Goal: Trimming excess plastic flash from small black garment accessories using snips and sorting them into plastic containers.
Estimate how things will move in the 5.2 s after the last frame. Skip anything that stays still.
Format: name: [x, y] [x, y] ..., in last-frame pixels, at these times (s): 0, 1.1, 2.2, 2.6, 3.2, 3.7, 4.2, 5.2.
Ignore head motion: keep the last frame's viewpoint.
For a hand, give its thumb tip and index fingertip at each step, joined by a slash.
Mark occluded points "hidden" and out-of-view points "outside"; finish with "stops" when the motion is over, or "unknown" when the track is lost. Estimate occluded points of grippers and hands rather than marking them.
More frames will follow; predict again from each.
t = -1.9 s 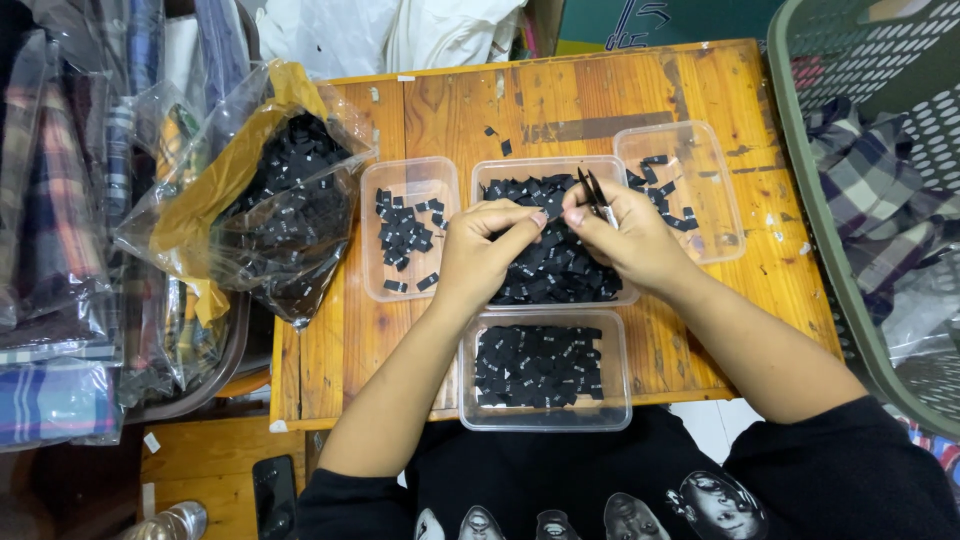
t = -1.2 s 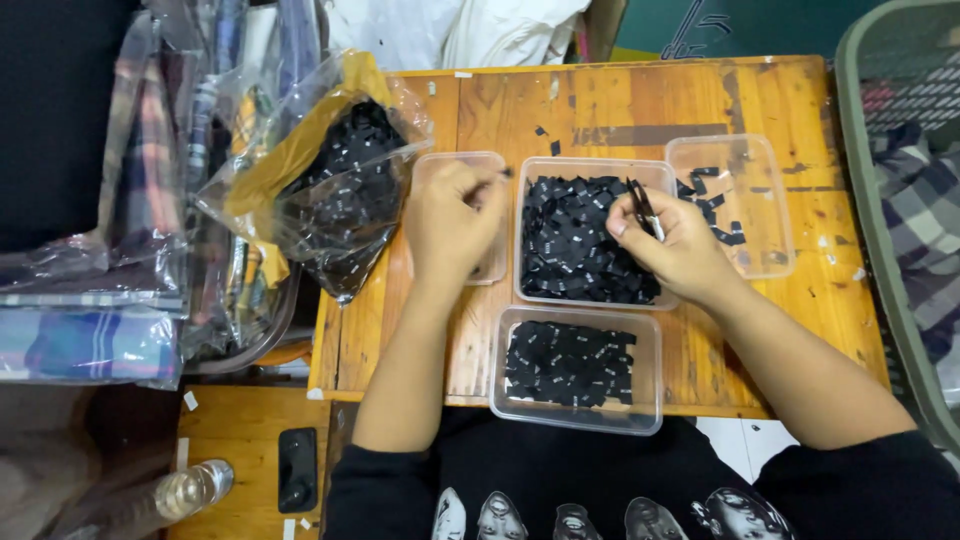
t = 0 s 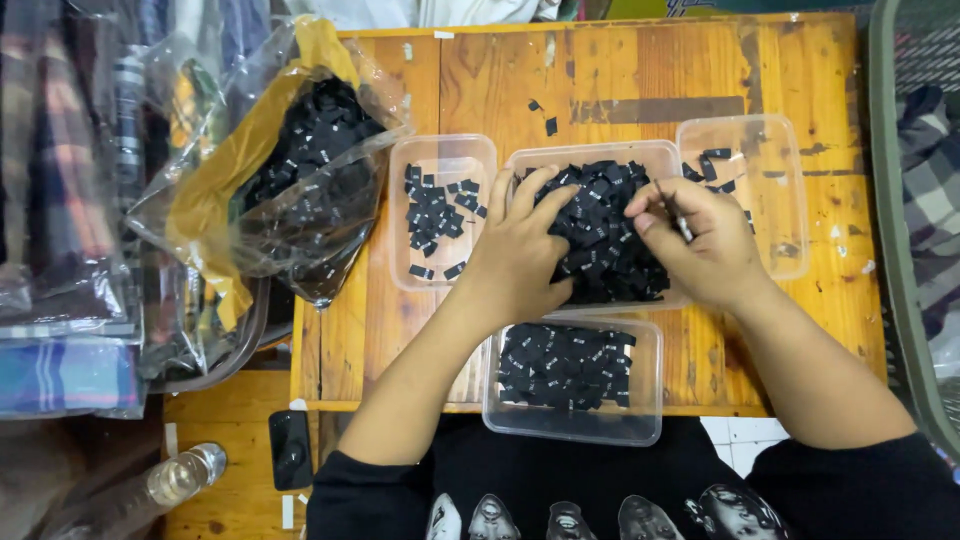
small thread snips: [675, 214] [632, 224] [629, 228] [632, 231] [632, 234] [628, 231] [630, 224] [642, 234]
left hand: [567, 282]/[561, 253] [579, 220]/[562, 232] [558, 208]/[576, 187] [590, 206]/[596, 176] [589, 214]/[586, 212] [591, 211]/[585, 211] [585, 198]/[581, 194] [584, 219]/[582, 224]
right hand: [635, 216]/[630, 208] [598, 219]/[597, 213] [614, 230]/[611, 213] [614, 229]/[611, 210] [611, 235]/[610, 213] [615, 234]/[610, 216] [619, 233]/[614, 205] [609, 230]/[604, 219]

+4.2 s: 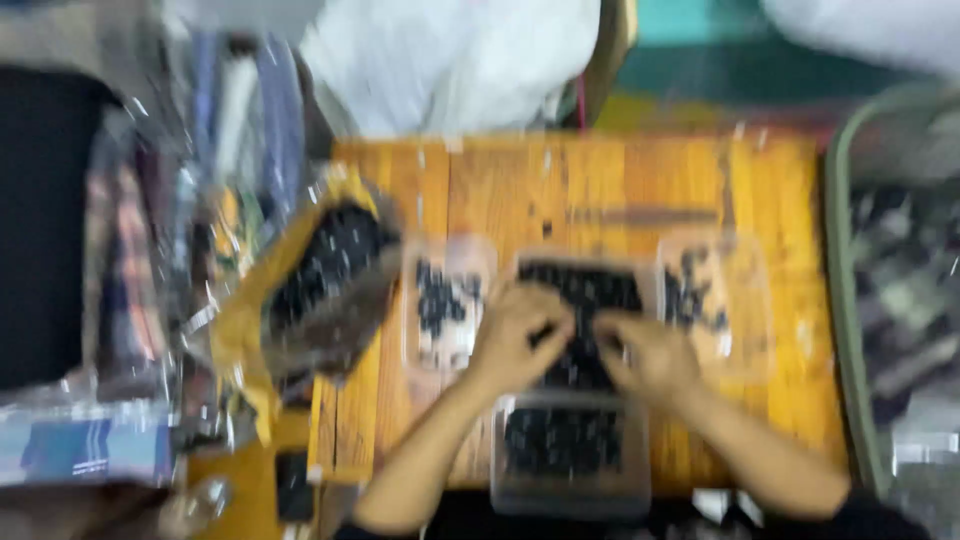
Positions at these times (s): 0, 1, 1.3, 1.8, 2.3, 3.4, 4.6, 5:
small thread snips: [612, 342] [618, 366] [611, 357] [611, 353] [620, 364] [601, 365] stops
left hand: [571, 329]/[568, 326] [570, 346]/[569, 350] [565, 346]/[566, 352] [579, 361]/[582, 344] [571, 352]/[573, 346] [570, 357]/[574, 356] [581, 360]/[577, 343] [579, 359]/[578, 343]
right hand: [602, 348]/[598, 324] [590, 359]/[587, 351] [583, 359]/[580, 352] [591, 352]/[589, 352] [595, 359]/[589, 350] [610, 353]/[600, 372] [602, 349]/[602, 378] [602, 351]/[602, 379]

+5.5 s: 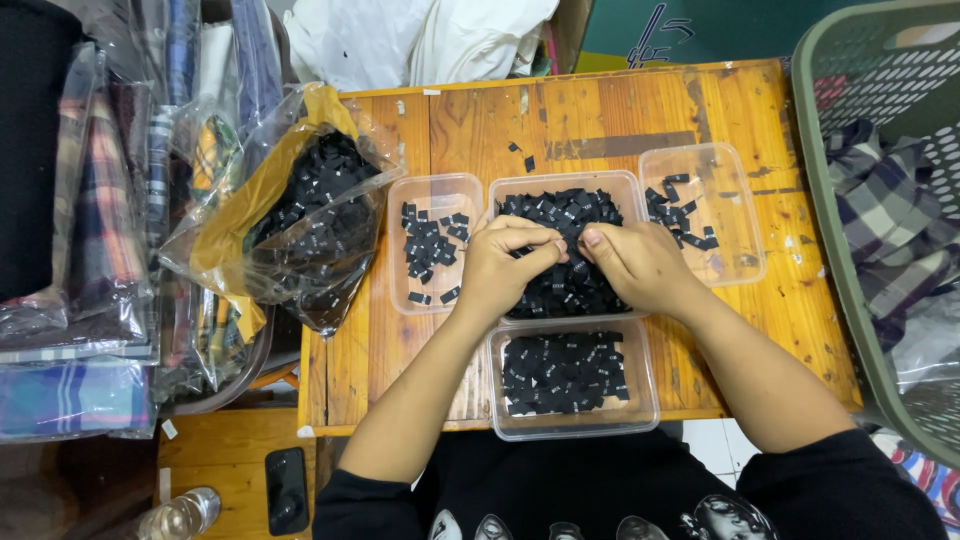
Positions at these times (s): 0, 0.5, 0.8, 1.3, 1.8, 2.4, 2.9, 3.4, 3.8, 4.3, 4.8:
small thread snips: [586, 249] [596, 248] [596, 246] [588, 250] [595, 248] [601, 266] [603, 268] [611, 260] [618, 256] [613, 253] [628, 243]
small black label: [570, 243] [570, 242] [571, 242] [566, 239] [563, 237] [547, 225] [546, 221] [575, 246] [576, 251] [579, 243] [566, 239]
left hand: [566, 246]/[567, 229] [567, 246]/[566, 234] [566, 248]/[566, 234] [560, 241]/[562, 233] [557, 238]/[563, 232] [543, 220]/[554, 230] [540, 219]/[548, 228] [573, 248]/[570, 234] [571, 254]/[568, 242] [558, 241]/[571, 242] [562, 243]/[567, 243]
right hand: [590, 228]/[598, 266] [605, 226]/[597, 259] [607, 226]/[591, 255] [602, 237]/[589, 261] [610, 230]/[582, 249] [574, 264]/[576, 259] [573, 270]/[582, 261] [573, 267]/[578, 252] [582, 252]/[582, 252] [589, 249]/[582, 249] [632, 231]/[598, 230]

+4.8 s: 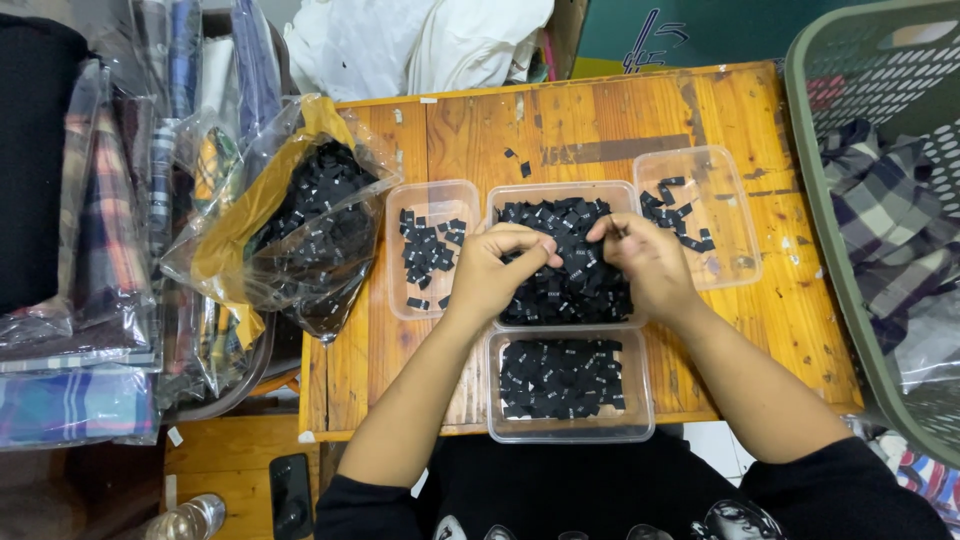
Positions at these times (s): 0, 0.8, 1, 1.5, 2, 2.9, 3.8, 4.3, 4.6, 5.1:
small thread snips: [619, 247] [574, 249] stops
left hand: [554, 249]/[559, 249] [549, 240]/[555, 230] [550, 240]/[554, 230] [554, 243]/[555, 235] stops
right hand: [623, 235]/[590, 235] [587, 244]/[582, 282] [585, 243]/[582, 282] [583, 242]/[581, 279] [584, 242]/[584, 282] stops

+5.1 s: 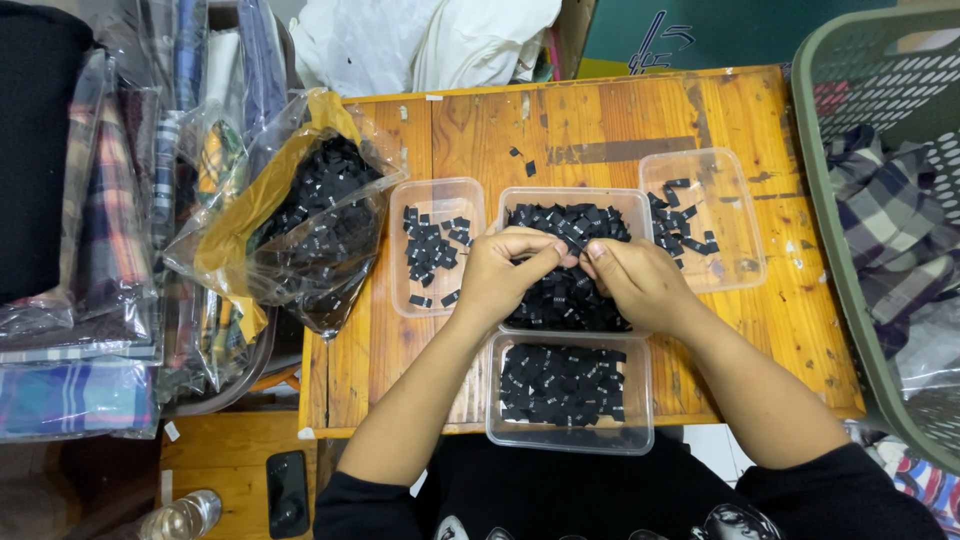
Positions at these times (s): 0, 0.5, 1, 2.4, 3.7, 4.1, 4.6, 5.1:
small thread snips: [582, 249] [583, 251] [614, 260] [617, 258] [655, 251] [628, 274] [656, 248] [622, 274]
left hand: [567, 246]/[568, 238] [571, 248]/[572, 239] [569, 252]/[572, 245] [566, 260]/[569, 257] [556, 271]/[548, 261] [544, 239]/[538, 244] [546, 241]/[555, 251] [559, 265]/[562, 235]
right hand: [594, 240]/[596, 282] [596, 240]/[596, 281] [575, 265]/[566, 230] [589, 252]/[584, 252] [614, 259]/[618, 247] [595, 277]/[642, 270] [635, 231]/[657, 253] [600, 303]/[627, 271]

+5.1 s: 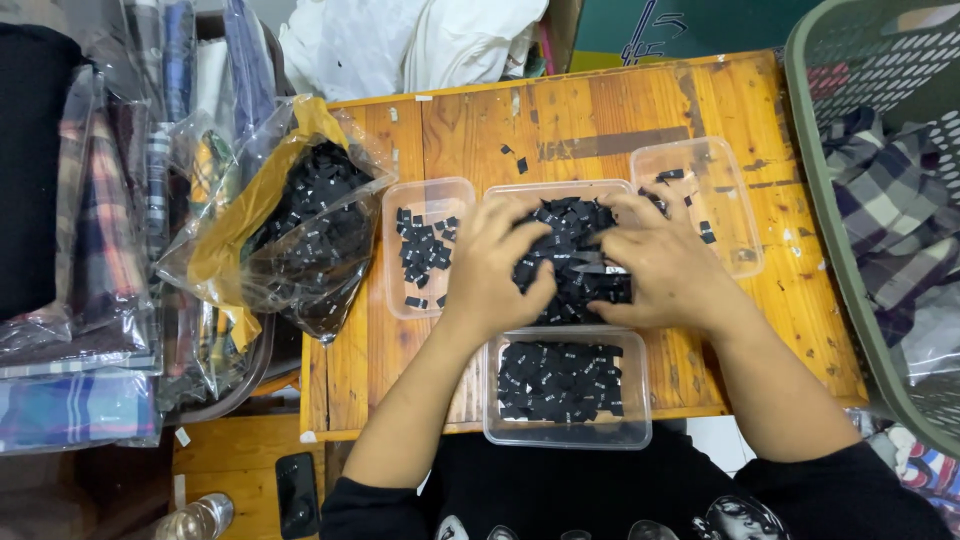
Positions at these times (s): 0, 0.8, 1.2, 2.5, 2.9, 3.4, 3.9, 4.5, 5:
small thread snips: [612, 270] [634, 236] [636, 234] [631, 241] [623, 245] [628, 232] [629, 237] [615, 257] [621, 250]
left hand: [548, 264]/[550, 233] [541, 295]/[551, 256] [517, 261]/[541, 218] [557, 260]/[560, 267] [543, 262]/[550, 231] [555, 308]/[555, 267] [549, 259]/[543, 251] [556, 254]/[547, 268] [551, 253]/[539, 269]
right hand: [592, 301]/[617, 267] [597, 239]/[608, 252] [602, 237]/[619, 259] [586, 249]/[628, 263] [598, 248]/[625, 265] [603, 241]/[629, 261] [600, 239]/[618, 260] [578, 265]/[626, 271] [584, 248]/[626, 269]

